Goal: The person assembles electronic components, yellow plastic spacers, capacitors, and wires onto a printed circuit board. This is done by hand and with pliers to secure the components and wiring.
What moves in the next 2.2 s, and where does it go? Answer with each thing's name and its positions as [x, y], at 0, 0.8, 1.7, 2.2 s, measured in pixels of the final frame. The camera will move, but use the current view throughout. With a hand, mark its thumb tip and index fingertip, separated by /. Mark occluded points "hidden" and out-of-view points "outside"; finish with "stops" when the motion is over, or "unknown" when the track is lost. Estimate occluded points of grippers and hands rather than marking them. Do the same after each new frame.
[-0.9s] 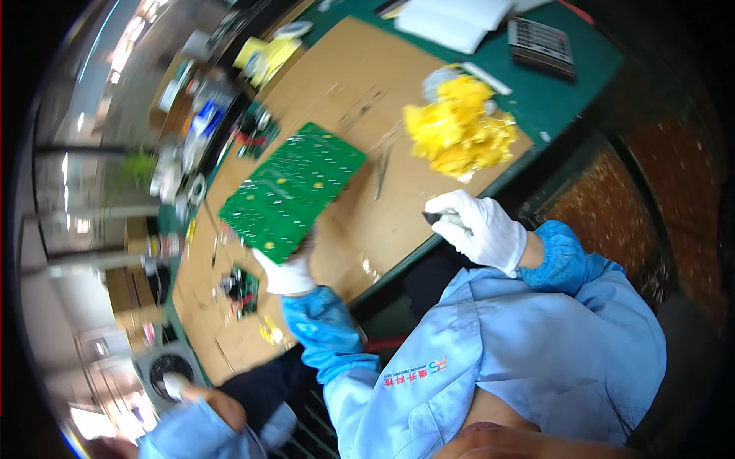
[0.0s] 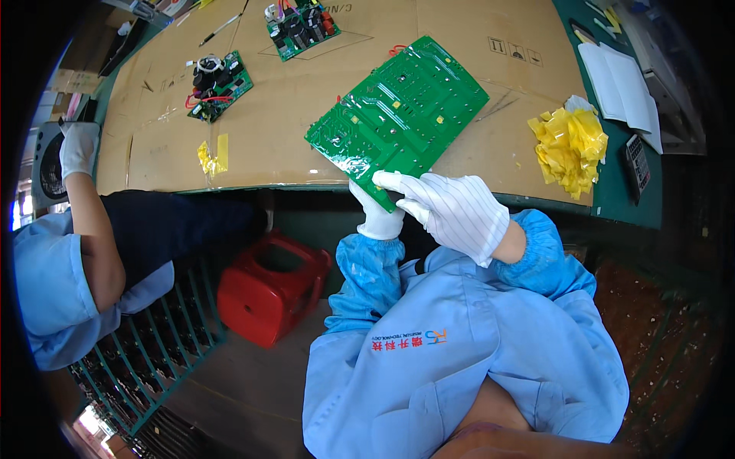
left hand: [350, 171]/[381, 149] [379, 172]/[373, 156] [354, 168]/[375, 138] [355, 162]/[384, 141]
right hand: [406, 207]/[391, 180] [414, 199]/[385, 177] [378, 137]/[368, 123] [413, 109]/[399, 97]

